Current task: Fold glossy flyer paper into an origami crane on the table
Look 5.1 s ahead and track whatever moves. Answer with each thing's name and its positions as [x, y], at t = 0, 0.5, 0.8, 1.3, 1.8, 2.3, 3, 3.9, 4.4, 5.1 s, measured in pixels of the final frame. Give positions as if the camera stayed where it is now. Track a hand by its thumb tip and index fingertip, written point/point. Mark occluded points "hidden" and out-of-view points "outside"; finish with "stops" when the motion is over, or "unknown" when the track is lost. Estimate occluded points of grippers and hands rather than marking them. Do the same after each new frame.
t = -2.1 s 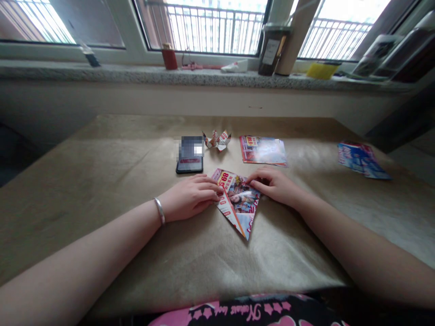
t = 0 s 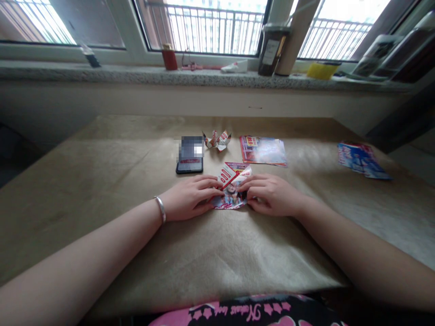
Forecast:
folded glossy flyer paper: [233, 185] [239, 183] [239, 183] [241, 182] [242, 181] [242, 181] [240, 177] [238, 179] [238, 178] [243, 173]
right hand: [251, 201]/[246, 205] [254, 189]/[259, 193] [253, 187]/[257, 190] [252, 182]/[256, 185] [251, 180]/[253, 183] [252, 176]/[255, 179] [242, 186]/[242, 186] [237, 186]/[242, 185] [236, 184]/[242, 184] [236, 192]/[229, 194]

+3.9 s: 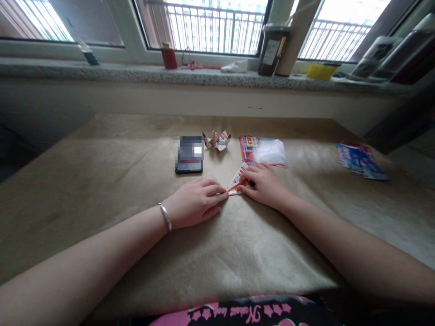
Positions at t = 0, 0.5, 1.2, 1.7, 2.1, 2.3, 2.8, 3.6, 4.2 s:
left hand: [220, 208]/[231, 197] [222, 207]/[231, 198] [221, 205]/[228, 201] [216, 201]/[223, 204] [219, 204]/[230, 199] [218, 203]/[228, 200] [214, 201]/[223, 198] [214, 199]/[225, 196] [216, 203]/[225, 197]
right hand: [238, 187]/[243, 186] [237, 186]/[243, 185] [237, 194]/[230, 196] stops

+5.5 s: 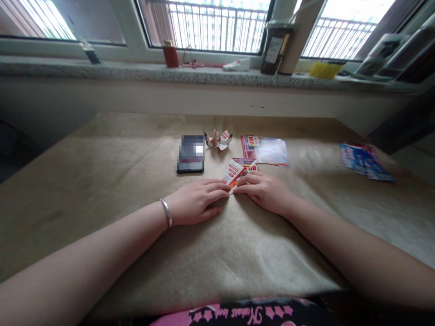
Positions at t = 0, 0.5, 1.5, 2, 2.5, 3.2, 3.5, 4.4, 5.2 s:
right hand: [244, 190]/[233, 194] [241, 194]/[232, 195] [246, 191]/[243, 194] [252, 188]/[248, 192] [258, 185]/[252, 189] [263, 183]/[258, 188] [266, 182]/[259, 186] [256, 189]/[248, 190] [245, 195]/[233, 196]

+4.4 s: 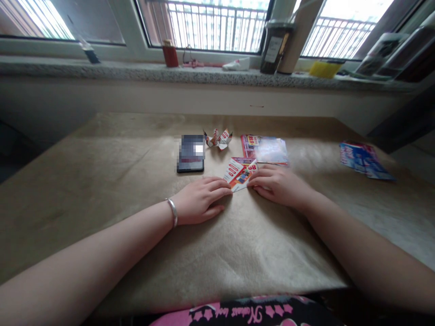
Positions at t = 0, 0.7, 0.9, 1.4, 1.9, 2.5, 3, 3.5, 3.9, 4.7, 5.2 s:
folded glossy flyer paper: [239, 175] [239, 173] [239, 173] [238, 174] [238, 176] [238, 175] [231, 178] [233, 185] [233, 186] [235, 185] [233, 188]
left hand: [224, 208]/[233, 196] [227, 206]/[233, 196] [225, 205]/[231, 198] [219, 203]/[221, 203] [217, 203]/[219, 207] [216, 195]/[223, 197] [218, 202]/[230, 188] [219, 214]/[233, 197] [218, 205]/[233, 197] [218, 206]/[233, 197] [218, 203]/[230, 194]
right hand: [256, 187]/[249, 188] [245, 193]/[234, 194] [246, 194]/[234, 194] [247, 193]/[235, 194] [248, 193]/[236, 195] [249, 193]/[236, 195] [247, 194]/[234, 194] [246, 187]/[240, 178] [246, 188]/[239, 169] [258, 176]/[250, 174] [251, 195]/[241, 188]

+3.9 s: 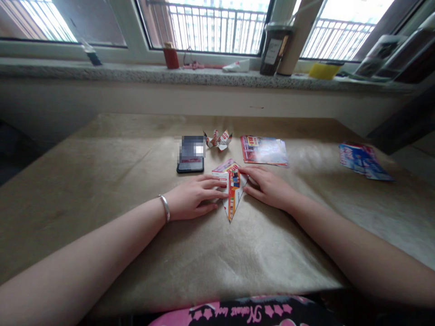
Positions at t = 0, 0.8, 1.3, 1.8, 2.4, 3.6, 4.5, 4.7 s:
folded glossy flyer paper: [232, 187] [234, 186] [231, 188] [229, 190] [231, 185] [232, 181] [231, 176] [230, 173]
left hand: [216, 205]/[232, 197] [216, 206]/[231, 197] [216, 203]/[228, 194] [216, 191]/[220, 173] [208, 184]/[214, 157] [215, 198]/[224, 189] [208, 187]/[208, 188] [208, 185]/[207, 185]
right hand: [244, 188]/[237, 170] [256, 177]/[248, 174] [249, 195]/[239, 189] [248, 200]/[233, 189] [249, 190]/[238, 182] [250, 189]/[242, 187] [254, 184]/[250, 186] [255, 183]/[252, 186]

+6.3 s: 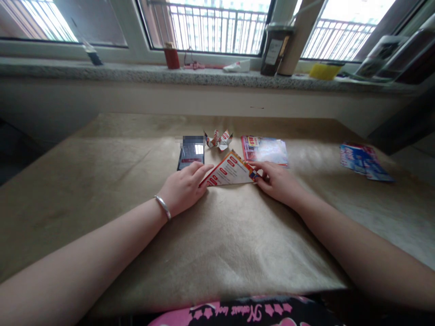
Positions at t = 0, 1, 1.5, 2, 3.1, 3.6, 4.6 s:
folded glossy flyer paper: [231, 171] [229, 183] [229, 181] [226, 180] stops
left hand: [207, 182]/[212, 168] [213, 191]/[224, 191] [215, 199]/[217, 199] [215, 201]/[223, 198] [220, 188]/[218, 192] [216, 189]/[213, 191] [216, 188]/[214, 189]
right hand: [259, 179]/[248, 166] [252, 196]/[247, 196] [251, 194]/[248, 198] [247, 193]/[245, 197] [248, 191]/[246, 194] [247, 192]/[241, 192] [243, 191]/[235, 191]

